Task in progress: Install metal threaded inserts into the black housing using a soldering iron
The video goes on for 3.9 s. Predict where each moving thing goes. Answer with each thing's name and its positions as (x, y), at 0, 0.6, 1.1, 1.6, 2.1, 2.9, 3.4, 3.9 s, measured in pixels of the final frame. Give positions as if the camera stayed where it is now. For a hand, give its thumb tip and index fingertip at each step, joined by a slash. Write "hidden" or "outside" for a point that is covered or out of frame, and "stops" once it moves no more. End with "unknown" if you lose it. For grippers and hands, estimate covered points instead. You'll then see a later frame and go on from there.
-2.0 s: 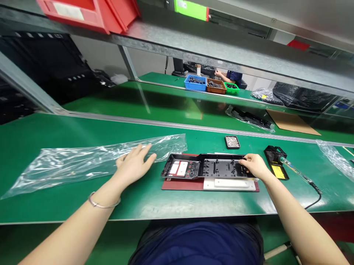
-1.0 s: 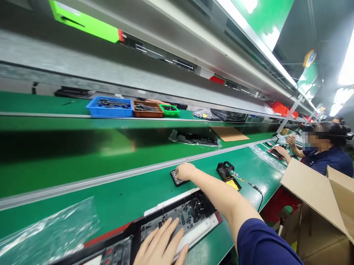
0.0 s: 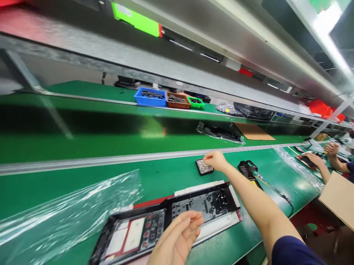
small bunch of metal threaded inserts: (205, 159) (192, 219) (189, 220) (191, 221) (197, 226) (203, 221) (207, 225) (207, 227)
left hand: (189, 212)/(196, 210) (190, 217)/(197, 204) (185, 215)/(194, 203) (187, 217)/(196, 205) (196, 220)/(204, 209) (203, 217)/(210, 218) (211, 222)/(215, 222) (210, 218)/(216, 225)
right hand: (194, 163)/(199, 161) (194, 175)/(198, 175) (201, 162)/(206, 160) (205, 160)/(209, 161) (198, 220)/(197, 223) (205, 226)/(203, 224) (210, 228)/(206, 223) (213, 224)/(208, 223)

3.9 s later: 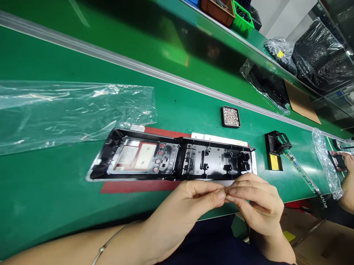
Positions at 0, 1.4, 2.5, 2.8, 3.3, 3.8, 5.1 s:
small bunch of metal threaded inserts: (226, 194) hidden (205, 190) (202, 185) (202, 187) (202, 188) hidden
metal threaded insert: hidden hidden hidden (216, 172) (208, 152) stops
metal threaded insert: hidden hidden hidden hidden hidden (223, 166) (211, 168)
left hand: (235, 190)/(235, 194) (222, 186)/(227, 185) (208, 178)/(217, 170) (207, 176)/(218, 169) (211, 181)/(219, 177) (207, 177)/(219, 172) (225, 217)/(234, 207)
right hand: (231, 191)/(229, 193) (240, 155)/(235, 154) (213, 188)/(212, 190) (218, 169)/(219, 174) (213, 149)/(211, 154) (225, 165)/(219, 165) (216, 167)/(213, 169)

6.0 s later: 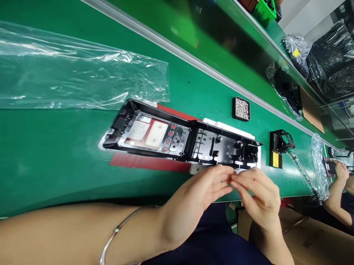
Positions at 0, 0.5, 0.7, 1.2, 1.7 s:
left hand: (226, 164)/(234, 169) (226, 168)/(233, 169) (236, 174)/(234, 172) (227, 170)/(233, 169) (229, 169)/(233, 168)
right hand: (236, 180)/(233, 181) (224, 185)/(221, 184) (223, 190)/(221, 191) (244, 158)/(241, 160) (243, 157)/(240, 159)

